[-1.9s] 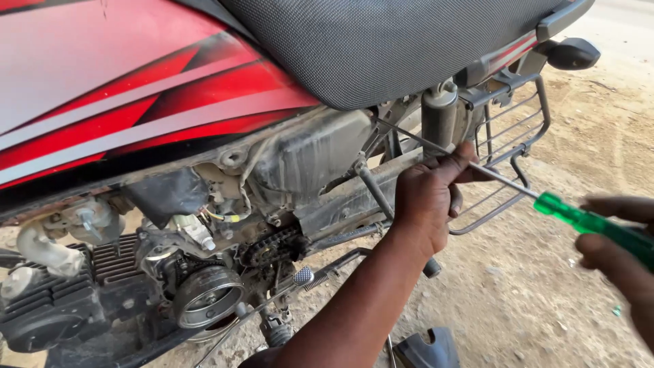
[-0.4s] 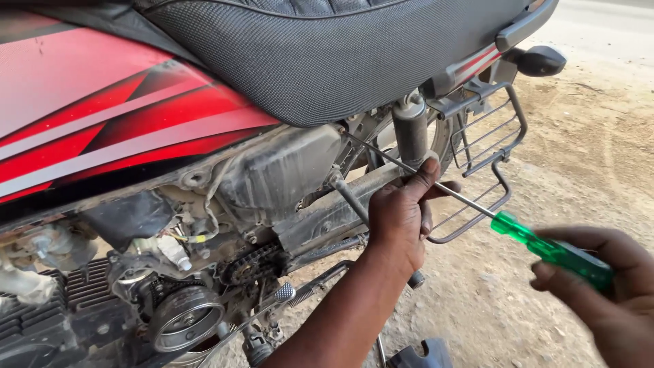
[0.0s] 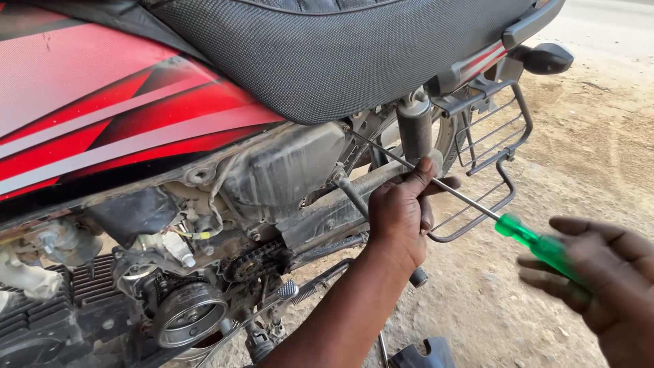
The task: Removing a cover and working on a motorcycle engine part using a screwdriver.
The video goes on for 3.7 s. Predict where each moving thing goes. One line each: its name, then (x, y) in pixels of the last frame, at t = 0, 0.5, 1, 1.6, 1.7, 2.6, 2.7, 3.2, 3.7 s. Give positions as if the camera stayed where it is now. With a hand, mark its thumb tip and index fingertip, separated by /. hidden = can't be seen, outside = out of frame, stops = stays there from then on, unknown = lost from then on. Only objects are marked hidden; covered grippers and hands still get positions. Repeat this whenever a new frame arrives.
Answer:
long green-handled screwdriver: (490, 214) (495, 207) (485, 208) (488, 213) (492, 212) (495, 195) (496, 196) (605, 195) (559, 195)
left hand: (428, 158)/(438, 172) (416, 156)/(432, 159) (414, 155)/(429, 165) (408, 159)/(425, 161) (393, 158)/(404, 154) (348, 129)/(352, 127) (344, 132)/(349, 128) (336, 124)/(335, 116) (347, 135)/(353, 140)
right hand: (583, 239)/(566, 228) (561, 249)/(560, 226) (543, 258)/(555, 231) (574, 231)/(553, 234) (570, 238)/(552, 234) (554, 240)/(548, 215) (559, 239)/(552, 218) outside (644, 232)/(632, 208)

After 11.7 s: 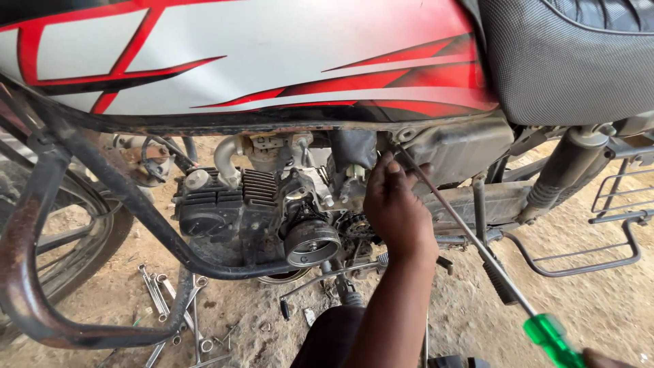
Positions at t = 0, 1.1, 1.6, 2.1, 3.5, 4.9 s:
long green-handled screwdriver: (523, 303) (486, 318) hidden hidden (564, 284) (547, 282)
left hand: (390, 163)/(392, 150) (393, 133)/(388, 131) (394, 136)/(391, 139) (440, 176)/(450, 182) (499, 160)/(511, 173) (481, 154)/(498, 160)

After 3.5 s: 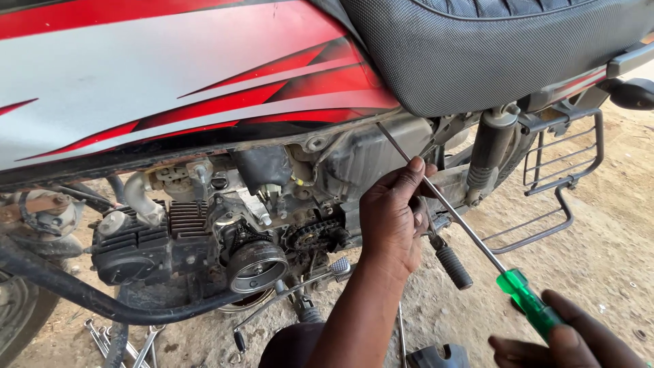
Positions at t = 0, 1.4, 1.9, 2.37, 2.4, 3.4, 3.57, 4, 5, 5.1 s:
long green-handled screwdriver: (497, 264) (473, 268) (524, 238) (511, 260) (511, 261) (497, 266) (496, 265) (490, 272) (484, 257) (481, 266)
left hand: (415, 162)/(429, 171) (399, 158)/(417, 161) (424, 163)/(436, 162) (422, 163)/(434, 164) (421, 164)/(434, 164) (418, 164)/(433, 164) (415, 163)/(431, 165) (416, 165)/(433, 170) (434, 176)/(451, 187) (429, 176)/(448, 186)
right hand: (561, 323)/(553, 297) (496, 325)/(514, 287) (566, 296)/(576, 263) (546, 318)/(557, 288) (545, 317)/(557, 286) (514, 327)/(523, 285) (513, 328)/(513, 285) (521, 293)/(501, 269) (500, 323)/(500, 282) (500, 334)/(501, 292)

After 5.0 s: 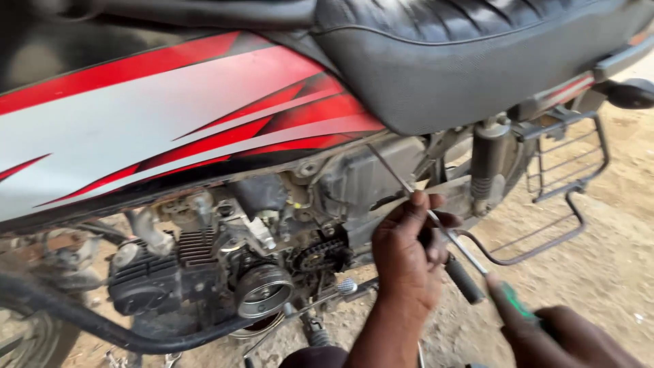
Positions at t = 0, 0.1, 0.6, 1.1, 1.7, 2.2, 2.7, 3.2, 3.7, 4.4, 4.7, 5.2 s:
long green-handled screwdriver: (480, 269) (479, 279) (474, 279) (475, 279) (471, 281) (479, 274) (469, 281) (472, 276) (478, 269) (468, 269) stops
left hand: (419, 195)/(437, 204) (415, 195)/(434, 202) (410, 196)/(433, 203) (409, 197)/(429, 203) (411, 191)/(425, 199) (412, 191)/(431, 198) (405, 188)/(414, 201) (402, 186)/(413, 198) (408, 188)/(419, 193) (407, 187)/(417, 197) (406, 190)/(421, 199) (408, 191)/(421, 201)
right hand: (508, 335)/(504, 292) (510, 347)/(507, 303) (512, 332)/(515, 290) (510, 337)/(514, 303) (509, 338)/(509, 301) (550, 323)/(523, 309) (521, 323)/(517, 303) (498, 326)/(511, 281) (511, 327)/(526, 278) (531, 336)/(521, 300) (535, 331)/(526, 311) (529, 324)/(518, 309)

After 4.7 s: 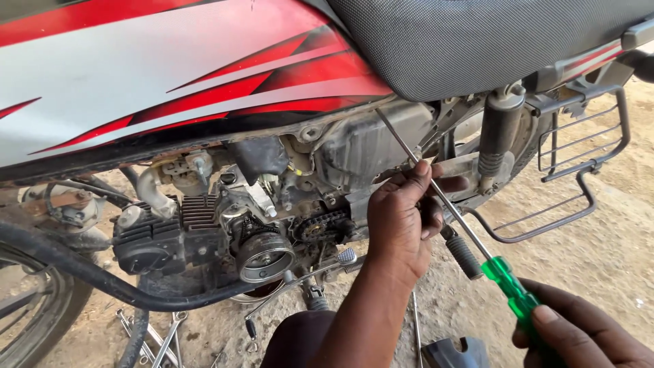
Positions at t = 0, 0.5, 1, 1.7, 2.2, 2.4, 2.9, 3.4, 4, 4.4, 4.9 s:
left hand: (422, 161)/(437, 171) (423, 163)/(436, 174) (431, 163)/(435, 179) (427, 162)/(433, 177) (427, 166)/(432, 176) (426, 166)/(434, 179) (429, 162)/(440, 177) (426, 165)/(437, 178) (425, 165)/(434, 179) (419, 162)/(426, 179) (416, 156)/(423, 169)
right hand: (543, 313)/(535, 293) (536, 306)/(526, 291) (498, 310)/(518, 270) (506, 304)/(525, 265) (528, 306)/(531, 282) (530, 297)/(529, 268) (528, 307)/(535, 277) (519, 302)/(522, 273) (517, 312)/(531, 274) (514, 314)/(505, 285) (516, 312)/(530, 278)

